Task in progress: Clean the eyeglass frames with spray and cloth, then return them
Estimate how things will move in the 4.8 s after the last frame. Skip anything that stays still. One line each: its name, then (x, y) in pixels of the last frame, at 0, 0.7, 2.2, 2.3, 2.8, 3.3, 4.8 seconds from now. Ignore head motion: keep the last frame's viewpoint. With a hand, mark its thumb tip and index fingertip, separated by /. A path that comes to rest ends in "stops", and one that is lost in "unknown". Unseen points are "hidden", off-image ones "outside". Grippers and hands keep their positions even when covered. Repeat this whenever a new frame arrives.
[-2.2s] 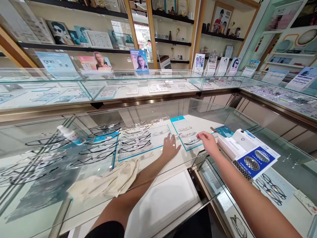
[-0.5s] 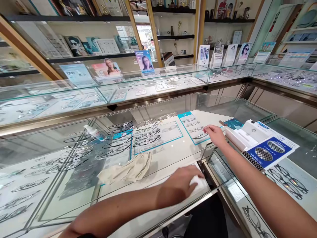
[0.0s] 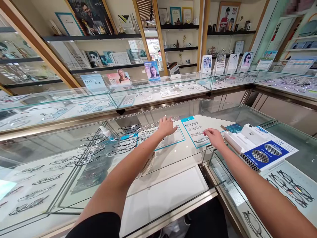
thin metal-frame eyeglasses: (167, 120) (199, 172) (190, 121) (190, 121) (190, 120) (189, 119) (186, 123)
left hand: (177, 127)/(173, 124) (198, 204)/(197, 169) (196, 122)/(192, 123) (196, 122)/(192, 122) (197, 122)/(192, 121) (191, 122)/(192, 124) (186, 123)/(188, 123)

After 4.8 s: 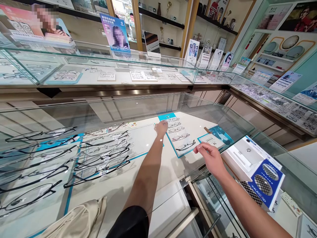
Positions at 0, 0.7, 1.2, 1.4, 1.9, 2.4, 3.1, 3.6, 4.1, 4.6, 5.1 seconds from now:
left hand: (166, 122)/(168, 123) (166, 122)/(168, 122) (163, 124)/(164, 125) (162, 124)/(162, 123) (161, 124)/(163, 123) (161, 123)/(163, 122) (176, 129)/(176, 131) (182, 135)/(180, 136) (184, 137)/(183, 139) (177, 129)/(177, 131) (174, 127)/(173, 125)

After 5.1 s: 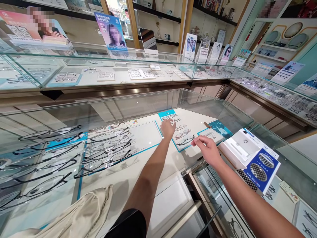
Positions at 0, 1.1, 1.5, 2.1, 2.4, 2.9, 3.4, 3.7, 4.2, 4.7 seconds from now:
beige cleaning cloth: (80, 214) (80, 214) (80, 214) (80, 214) (101, 187) outside outside stops
black-rimmed eyeglasses: (104, 165) (104, 165) (104, 165) (104, 165) (104, 165) (104, 165) (104, 165) (117, 161) (132, 188) (161, 195)
left hand: (174, 123)/(173, 121) (167, 125)/(168, 127) (167, 125)/(167, 126) (167, 211)/(151, 228) outside/(114, 227) outside (64, 200)/(72, 184) (107, 166)/(109, 162) (125, 196)/(125, 193) (155, 196)/(156, 196)

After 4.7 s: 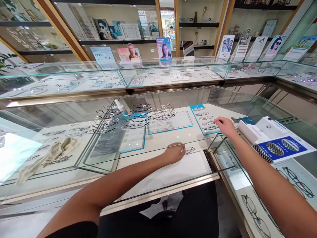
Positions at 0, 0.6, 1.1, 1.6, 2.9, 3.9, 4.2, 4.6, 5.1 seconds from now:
black-rimmed eyeglasses: (187, 151) (188, 135) (190, 140) stops
dark thin-rimmed eyeglasses: (163, 116) (163, 116) (163, 116) (164, 116) (184, 129) stops
left hand: (184, 150)/(184, 152) (187, 135)/(187, 136) (194, 158)/(193, 157) (169, 125)/(166, 123) (191, 135)/(187, 134) (191, 136)/(187, 133) (190, 140)/(189, 140) (190, 137)/(189, 139) (173, 175)/(165, 179)

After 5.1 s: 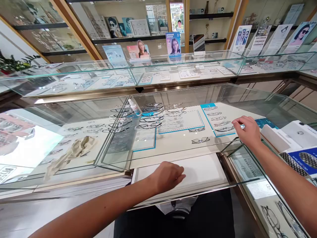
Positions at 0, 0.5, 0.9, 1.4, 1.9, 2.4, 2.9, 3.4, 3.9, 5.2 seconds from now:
silver wire-frame eyeglasses: (175, 112) (175, 112) (173, 112) (158, 186) (191, 128) (191, 127) (192, 127) (192, 127) (192, 127) hidden
left hand: (187, 180)/(178, 184) (101, 145)/(95, 145) (99, 146)/(96, 147) (101, 146)/(100, 147) stops
right hand: (232, 122)/(230, 125) (177, 121)/(176, 122) (173, 117)/(171, 117) (157, 196)/(162, 193) (187, 132)/(187, 126) (189, 131)/(190, 125) (190, 130)/(191, 125) (191, 130)/(190, 126) (191, 131)/(191, 126) (152, 138)/(158, 141)

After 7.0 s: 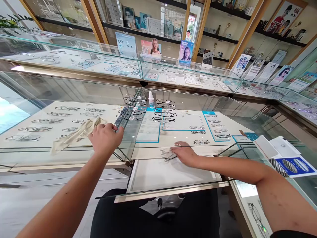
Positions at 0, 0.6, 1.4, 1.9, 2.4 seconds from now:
pale gold wire-frame eyeglasses: (169, 155) (189, 119) (192, 120) stops
right hand: (175, 152)/(170, 153) (194, 121)/(190, 118) (196, 121)/(193, 120) (196, 122)/(194, 122) (192, 120)/(190, 120)

